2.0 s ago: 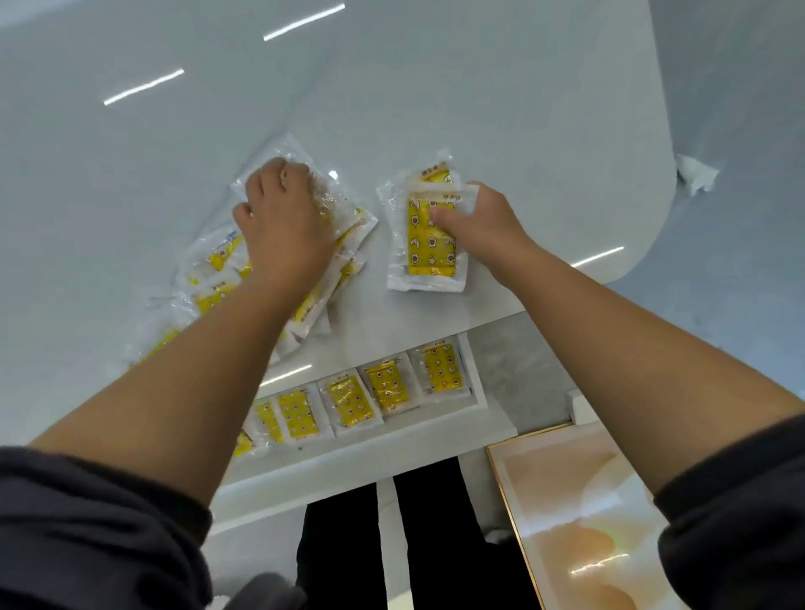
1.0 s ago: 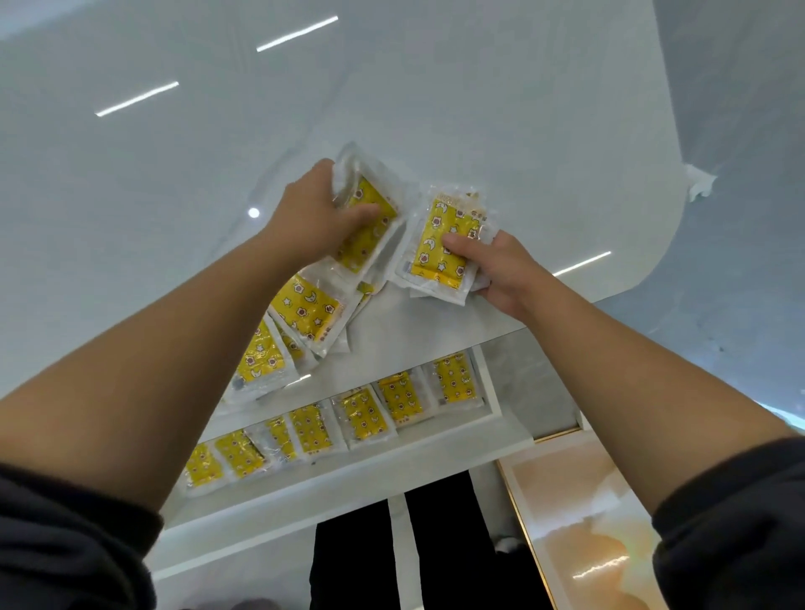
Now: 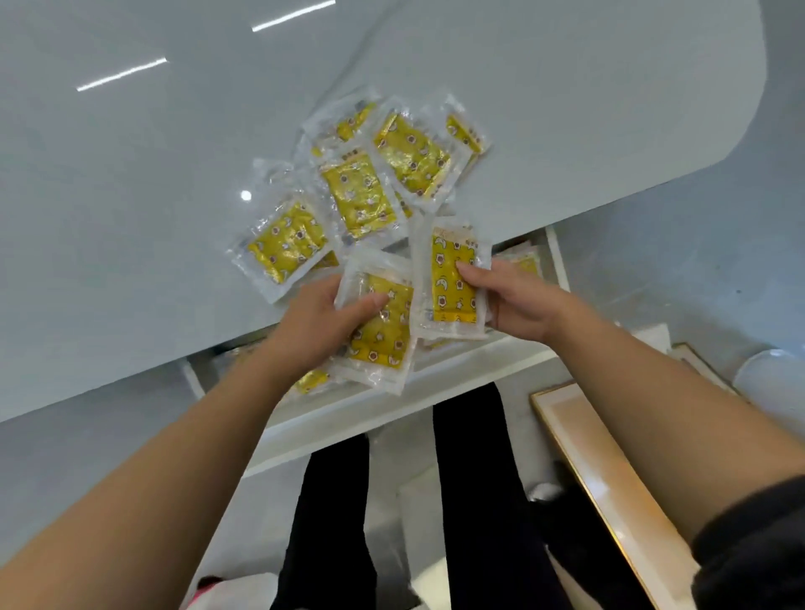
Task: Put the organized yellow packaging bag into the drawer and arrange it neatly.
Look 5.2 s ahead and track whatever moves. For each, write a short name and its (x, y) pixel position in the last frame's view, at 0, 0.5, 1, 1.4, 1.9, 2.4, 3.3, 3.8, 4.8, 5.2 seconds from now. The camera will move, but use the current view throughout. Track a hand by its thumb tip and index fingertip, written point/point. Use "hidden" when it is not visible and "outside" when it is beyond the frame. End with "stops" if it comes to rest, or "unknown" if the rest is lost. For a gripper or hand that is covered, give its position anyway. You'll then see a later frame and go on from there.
bunch of yellow packets: (453, 278) (365, 350) (337, 350) (335, 356) (342, 354) stops
bunch of yellow packets: (380, 322) (290, 372) (290, 364) (293, 368) hidden hidden (288, 356) stops
bunch of yellow packets: (287, 243) (287, 243) (287, 243) (287, 243) (287, 243) (287, 243) (302, 239) (305, 217) (331, 200) (327, 227)
bunch of yellow packets: (413, 153) (413, 153) (413, 153) (413, 153) (413, 153) (413, 153) (409, 180) (438, 172) (452, 145) (401, 196)
left hand: (383, 294)/(383, 299) (281, 357)/(263, 348) (283, 358)/(248, 323) (302, 354)/(291, 323) (315, 353)/(311, 312) (314, 316)/(317, 312) (314, 226)/(268, 222) (320, 201)/(300, 202) (323, 177)/(311, 169) (327, 210)/(274, 186)
right hand: (457, 271)/(436, 269) (360, 342)/(375, 330) (343, 341)/(346, 293) (329, 342)/(326, 315) (380, 320)/(379, 288) (379, 302)/(381, 301) (407, 180)/(415, 180) (432, 167)/(439, 166) (442, 136)/(445, 127) (366, 182)/(395, 164)

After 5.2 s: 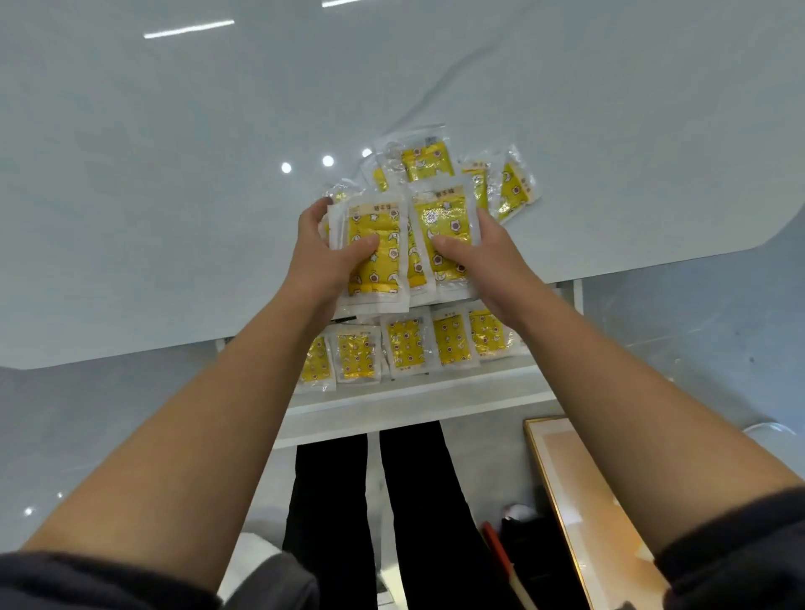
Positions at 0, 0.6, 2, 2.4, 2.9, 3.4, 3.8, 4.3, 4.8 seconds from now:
bunch of yellow packets: (374, 250) (279, 378) (282, 368) (278, 362) (275, 369) stops
bunch of yellow packets: (445, 234) (326, 370) (341, 354) (357, 353) stops
yellow packet stack: (416, 258) (416, 258) (416, 258) (416, 258) (416, 258) (416, 258) (377, 242) (465, 196) (518, 192)
left hand: (378, 240)/(334, 206) (276, 371)/(262, 351) (260, 357)/(278, 318) (256, 346)/(272, 323) (285, 348)/(285, 347) (367, 250)/(323, 187) (342, 201)/(341, 199) (431, 165)/(384, 127) (388, 160)/(382, 145)
right hand: (419, 228)/(445, 204) (298, 381)/(308, 359) (329, 355)/(334, 342) (288, 367)/(295, 373) (341, 350)/(345, 356) (377, 250)/(397, 223) (375, 237)/(387, 235) (466, 193)/(478, 194) (518, 192)/(526, 191)

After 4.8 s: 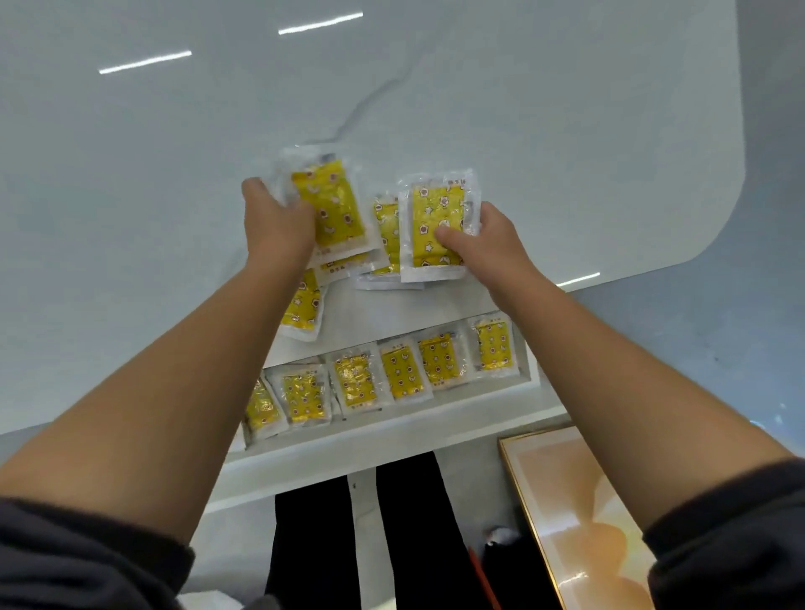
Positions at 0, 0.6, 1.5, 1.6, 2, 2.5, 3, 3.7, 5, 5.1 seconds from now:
yellow packet stack: (438, 225) (398, 230) (335, 412) (332, 402) (325, 386) (374, 378) (381, 383) (448, 359) (440, 359) (440, 359)
yellow packet stack: (328, 204) (328, 234) (270, 432) (261, 419) (264, 400) (284, 392) (275, 414) stops
left hand: (293, 203)/(286, 188) (345, 217)/(290, 216) (280, 419)/(277, 417) (266, 403)/(250, 399) (267, 391)/(251, 390) (265, 396)/(263, 409) (363, 385)/(351, 388) (414, 388)/(424, 339) (315, 385)/(298, 351) (279, 382)/(255, 350)
right hand: (434, 227)/(446, 224) (399, 235)/(399, 234) (332, 411)/(332, 394) (329, 402)/(333, 382) (326, 389)/(342, 372) (376, 379)/(387, 375) (382, 365)/(391, 340) (454, 347)/(463, 338) (380, 359)/(375, 324) (351, 371)/(342, 336)

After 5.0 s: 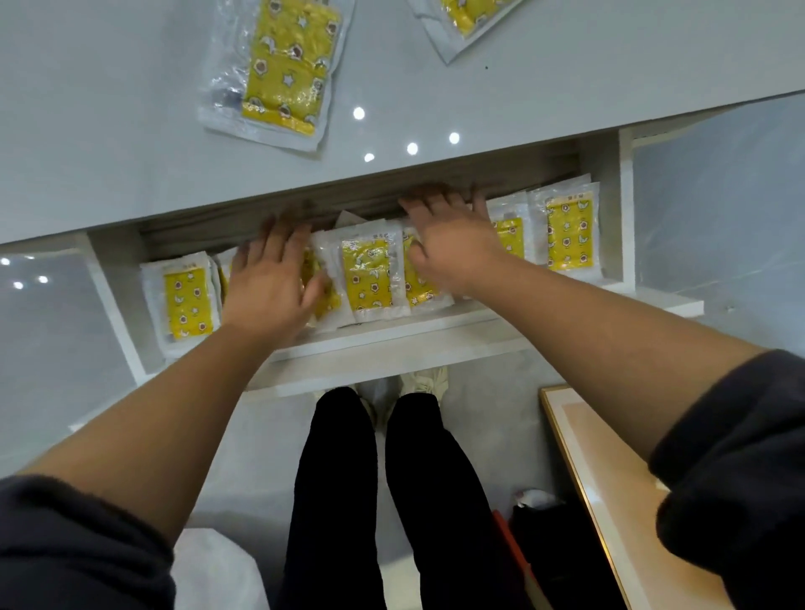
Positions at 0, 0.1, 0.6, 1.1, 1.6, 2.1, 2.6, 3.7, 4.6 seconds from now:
yellow packet with clear wrapper: (289, 65) (289, 65) (289, 65) (289, 65) (289, 65) (289, 65) (289, 65) (495, 249) (492, 252)
yellow packet with clear wrapper: (468, 15) (468, 15) (468, 15) (468, 15) (468, 15) (468, 15) (468, 15) (579, 234) (545, 244)
left hand: (323, 270)/(301, 223) (275, 264)/(245, 220) (309, 250)/(302, 210) (308, 252)/(313, 229) (318, 225)/(326, 229) (346, 248)/(361, 218) (298, 80)/(254, 30) (485, 242)/(449, 214) (475, 218)/(449, 174)
right hand: (414, 237)/(408, 192) (373, 252)/(361, 205) (354, 213)/(361, 215) (330, 219)/(332, 214) (371, 200)/(383, 215) (391, 228)/(393, 223) (428, 53)/(408, 24) (602, 211)/(607, 191) (548, 216)/(520, 164)

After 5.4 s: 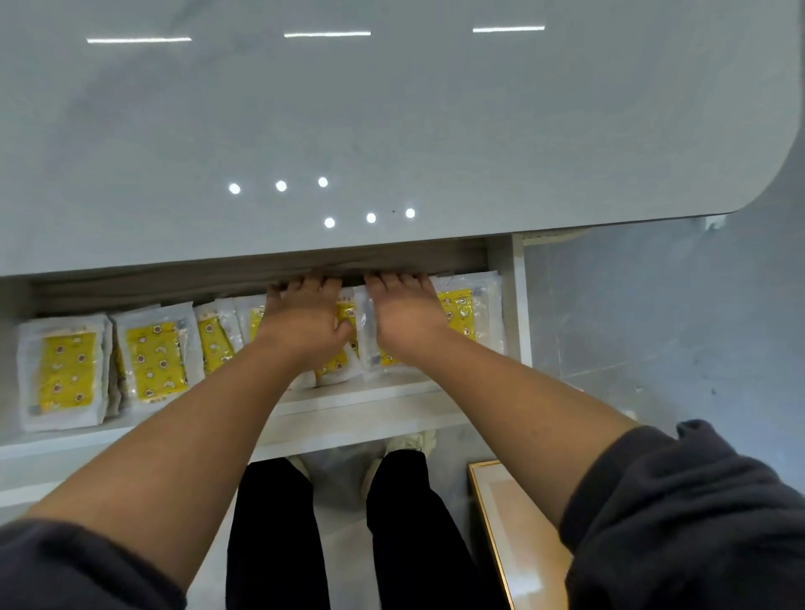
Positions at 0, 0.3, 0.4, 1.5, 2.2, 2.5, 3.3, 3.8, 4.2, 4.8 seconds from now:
left hand: (351, 316)/(340, 275) (334, 319)/(319, 279) (332, 318)/(320, 277) (304, 323)/(294, 272) (285, 325)/(277, 274) (274, 329)/(267, 280) (190, 334)/(184, 293) (147, 334)/(145, 302) (113, 331)/(92, 314) (173, 421)/(174, 369)
right hand: (382, 314)/(370, 268) (381, 316)/(371, 271) (378, 318)/(369, 273) (382, 313)/(356, 272) (362, 319)/(336, 278) (345, 325)/(312, 281) (260, 333)/(245, 286) (239, 339)/(216, 291) (265, 326)/(264, 277) (282, 385)/(287, 327)

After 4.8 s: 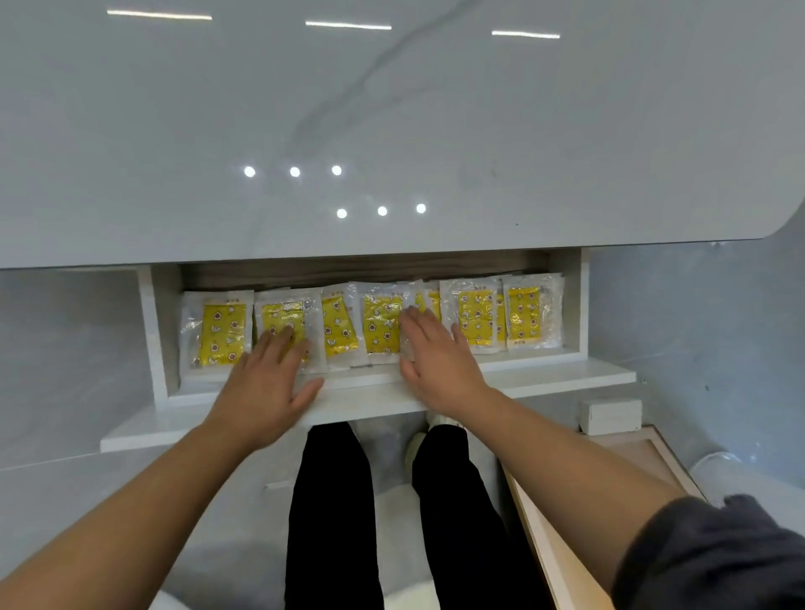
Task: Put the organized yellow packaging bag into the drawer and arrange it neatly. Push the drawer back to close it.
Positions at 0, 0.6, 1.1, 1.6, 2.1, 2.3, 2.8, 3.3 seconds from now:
white drawer: (375, 350) (375, 350) (375, 350) (375, 350) (374, 315) (378, 289) (392, 263) hidden
yellow packet stack: (284, 325) (284, 325) (276, 326) (282, 328) (279, 291) hidden hidden hidden
left hand: (320, 380)/(307, 340) (302, 381)/(261, 348) (317, 348)/(286, 317) (328, 360)/(293, 327) (331, 385)/(329, 338) (327, 330)/(363, 265) (328, 258)/(349, 165) (329, 237)/(352, 148)
right hand: (401, 356)/(401, 310) (425, 423)/(412, 365) (430, 409)/(408, 360) (438, 406)/(410, 362) (454, 360)/(434, 319) (468, 319)/(415, 271) (458, 268)/(442, 189) (427, 257)/(429, 175)

